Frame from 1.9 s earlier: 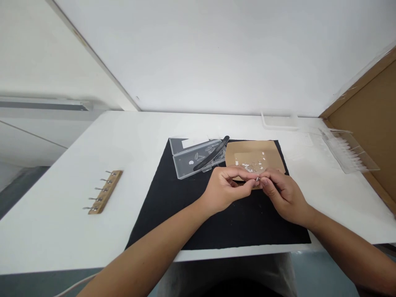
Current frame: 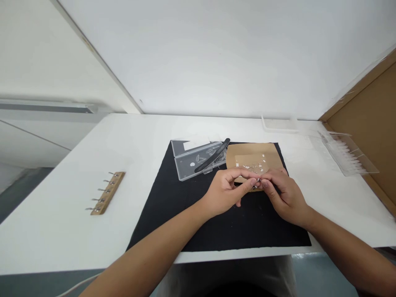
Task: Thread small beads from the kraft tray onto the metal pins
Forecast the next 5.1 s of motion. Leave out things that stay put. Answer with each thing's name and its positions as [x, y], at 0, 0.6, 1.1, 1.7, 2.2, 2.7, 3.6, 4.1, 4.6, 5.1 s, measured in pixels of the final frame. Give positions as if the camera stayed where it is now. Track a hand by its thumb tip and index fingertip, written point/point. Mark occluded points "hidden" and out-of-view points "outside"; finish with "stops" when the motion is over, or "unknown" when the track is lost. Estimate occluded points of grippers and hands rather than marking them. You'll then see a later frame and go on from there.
small metal pin: [259, 181] [256, 183] [256, 183] [256, 182] [255, 182] [254, 184] [256, 184] [258, 187] [255, 186] [261, 173]
left hand: [259, 181]/[261, 179] [255, 185]/[257, 183] [254, 187]/[256, 183] [252, 183]/[255, 182] [251, 184]/[251, 184] [250, 187]/[248, 188] [257, 188]/[253, 188] [258, 187]/[255, 190] [244, 175]/[246, 175] [236, 168]/[240, 168]
right hand: [262, 182]/[257, 186] [260, 185]/[256, 186] [260, 185]/[255, 186] [260, 184]/[255, 186] [259, 184]/[256, 186] [258, 186]/[255, 189] [260, 185]/[251, 185] [260, 185]/[255, 186] [258, 184]/[253, 184] [265, 175]/[262, 175]

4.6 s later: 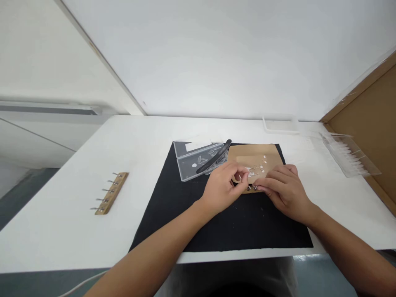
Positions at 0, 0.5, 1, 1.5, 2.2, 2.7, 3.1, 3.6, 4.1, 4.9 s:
small metal pin: [256, 186] [263, 174] [262, 172] [263, 172] [253, 189] [252, 190] [249, 191] [241, 190] stops
left hand: [246, 175]/[248, 176] [238, 169]/[242, 169] [243, 184]/[242, 180] [241, 176]/[240, 176] [258, 197]/[257, 186] [256, 193]/[255, 190] [250, 192]/[250, 193] [244, 192]/[243, 192] [240, 191]/[239, 192] [241, 191]/[239, 191]
right hand: [260, 185]/[255, 185] [266, 175]/[263, 176] [266, 176]/[263, 174] [266, 177]/[262, 172] [256, 190]/[254, 188] [255, 190]/[254, 189] [253, 192]/[252, 189] [255, 193]/[255, 186] [255, 195]/[253, 187] [254, 195]/[252, 188]

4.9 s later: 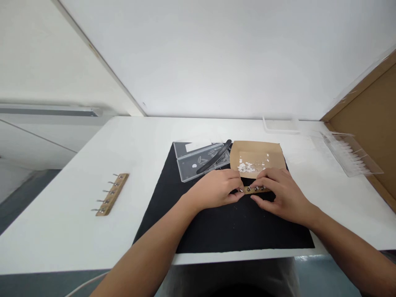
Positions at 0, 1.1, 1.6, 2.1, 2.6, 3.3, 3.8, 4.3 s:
left hand: [242, 191]/[240, 192] [239, 192]/[241, 190] [240, 191]/[242, 190] [239, 195]/[243, 186] [241, 194]/[244, 186] [240, 194]/[243, 186] [244, 196]/[250, 187] [247, 193]/[250, 189]
right hand: [255, 196]/[253, 188] [256, 193]/[250, 185] [256, 192]/[250, 185] [255, 192]/[250, 184] [251, 190]/[252, 186] [259, 187]/[255, 186] stops

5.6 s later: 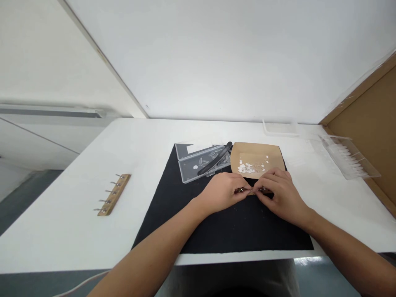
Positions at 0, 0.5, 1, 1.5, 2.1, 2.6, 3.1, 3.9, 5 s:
small metal pin: hidden hidden hidden hidden [269, 190] [267, 189] [263, 186] [260, 193] [260, 190]
left hand: [250, 191]/[251, 194] [247, 191]/[252, 193] [248, 194]/[248, 187] [246, 192]/[245, 188] [245, 194]/[245, 189] [245, 193]/[245, 189] [253, 195]/[252, 186] [258, 197]/[261, 196] [256, 194]/[259, 189]
right hand: [257, 189]/[256, 192] [259, 190]/[258, 192] [259, 190]/[259, 191] [267, 182]/[268, 182] [268, 189]/[268, 189] [269, 186]/[268, 186] [264, 188]/[267, 183] [258, 197]/[262, 192] [263, 189]/[262, 193]

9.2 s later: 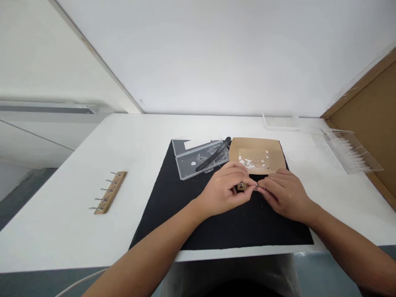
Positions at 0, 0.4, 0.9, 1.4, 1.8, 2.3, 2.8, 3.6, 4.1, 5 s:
left hand: [254, 185]/[256, 187] [253, 185]/[255, 187] [251, 185]/[253, 189] [251, 184]/[254, 186] [249, 186]/[250, 191] [249, 192]/[249, 192] [252, 192]/[250, 191] [252, 190]/[252, 187] [251, 191]/[253, 190] [248, 195]/[248, 196]

